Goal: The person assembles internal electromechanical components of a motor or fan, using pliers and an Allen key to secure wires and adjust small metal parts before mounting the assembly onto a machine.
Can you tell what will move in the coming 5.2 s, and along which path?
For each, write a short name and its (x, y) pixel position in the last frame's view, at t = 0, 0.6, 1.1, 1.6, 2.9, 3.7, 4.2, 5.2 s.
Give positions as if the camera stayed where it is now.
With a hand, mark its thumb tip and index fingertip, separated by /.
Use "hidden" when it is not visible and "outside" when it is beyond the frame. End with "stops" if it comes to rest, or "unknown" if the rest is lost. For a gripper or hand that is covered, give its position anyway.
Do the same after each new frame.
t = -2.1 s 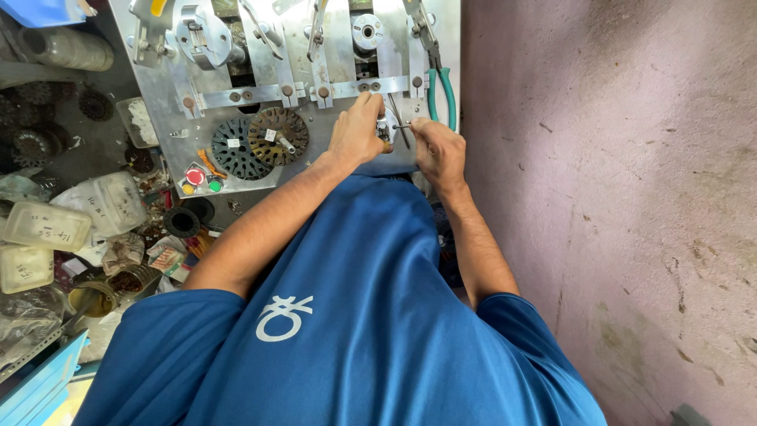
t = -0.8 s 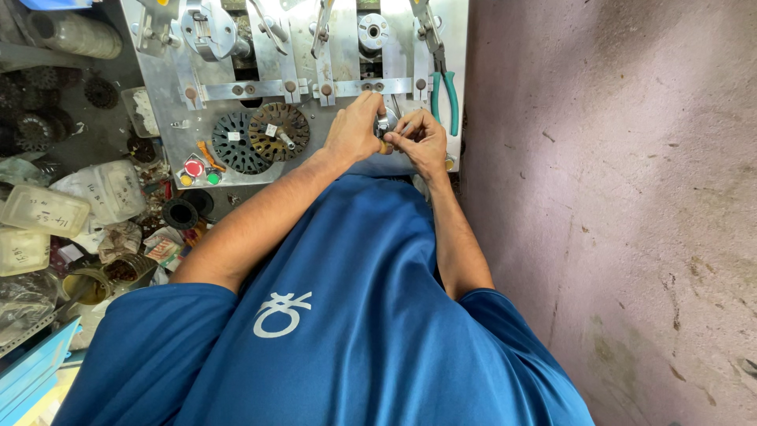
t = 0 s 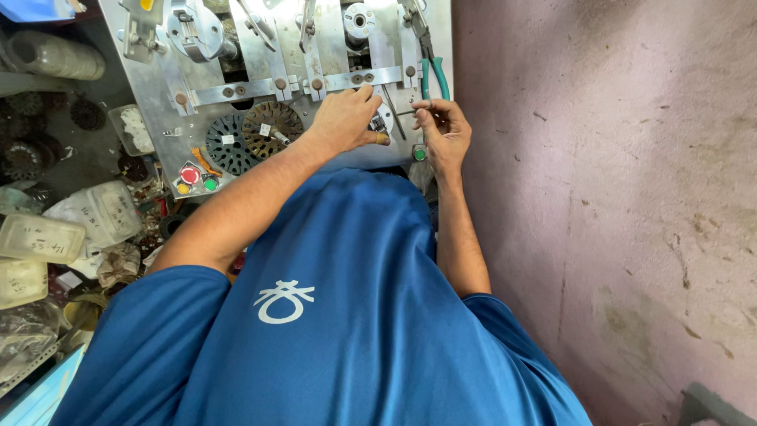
round steel fixture with slotted clamp: (378, 121) (360, 129) (359, 127) (359, 124) (364, 130) (364, 134) (353, 136) (349, 137)
small Allen key: (408, 112) (382, 127) (375, 129) (382, 121) (382, 129) (378, 131) (370, 127) (370, 143)
left hand: (386, 142)/(371, 109) (367, 145)/(357, 106) (365, 143)/(356, 110) (367, 143)/(355, 109) (370, 150)/(363, 112) (367, 155)/(365, 117) (355, 157)/(353, 123) (343, 158)/(362, 129)
right hand: (419, 111)/(423, 106) (386, 129)/(389, 123) (367, 129)/(372, 122) (373, 129)/(376, 113) (394, 138)/(386, 123) (386, 135)/(377, 132) (383, 129)/(374, 123) (370, 145)/(371, 142)

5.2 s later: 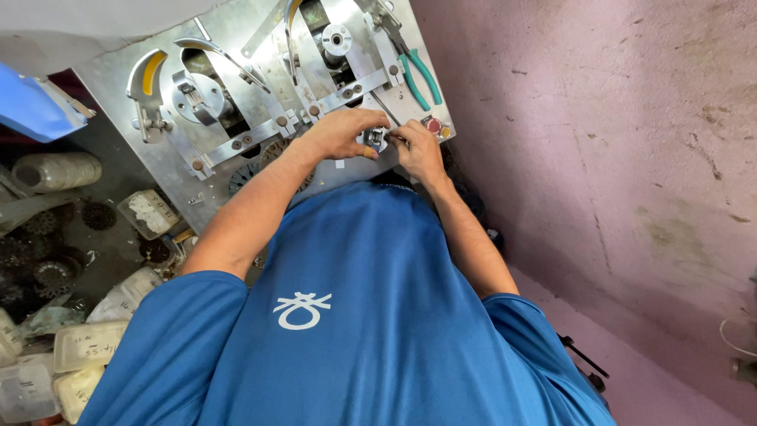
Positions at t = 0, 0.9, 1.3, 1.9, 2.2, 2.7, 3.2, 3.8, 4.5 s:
round steel fixture with slotted clamp: (375, 137) (378, 138) (378, 154) (385, 149) (387, 146) (395, 145) (401, 139) (389, 143) (351, 141)
small Allen key: (394, 137) (399, 149) (402, 154) (399, 158) (405, 140) (415, 110) (425, 81) (408, 81) (408, 81)
left hand: (376, 159)/(385, 127) (389, 158)/(381, 117) (371, 174)/(398, 139) (374, 172)/(403, 135) (375, 171)/(404, 133) (403, 170)/(401, 125) (414, 148)/(391, 121) (378, 119)/(385, 125) (360, 172)/(335, 134)
right hand: (394, 140)/(393, 137) (390, 155)/(392, 153) (398, 157)/(398, 151) (398, 158)/(398, 155) (396, 158)/(402, 158) (443, 100)/(446, 97) (436, 90)/(439, 82) (386, 120)/(379, 121) (354, 124)/(346, 123)

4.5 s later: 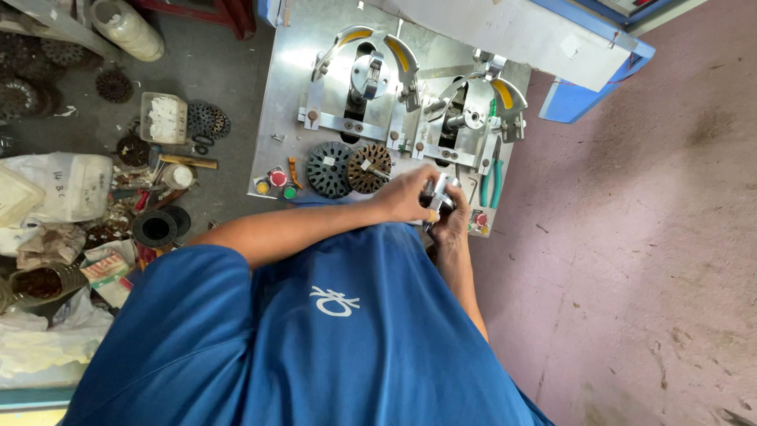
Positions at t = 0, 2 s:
round steel fixture with slotted clamp: (438, 194) (401, 179)
left hand: (432, 221)/(431, 181) outside
right hand: (450, 185)/(438, 179) (419, 170)/(402, 159)

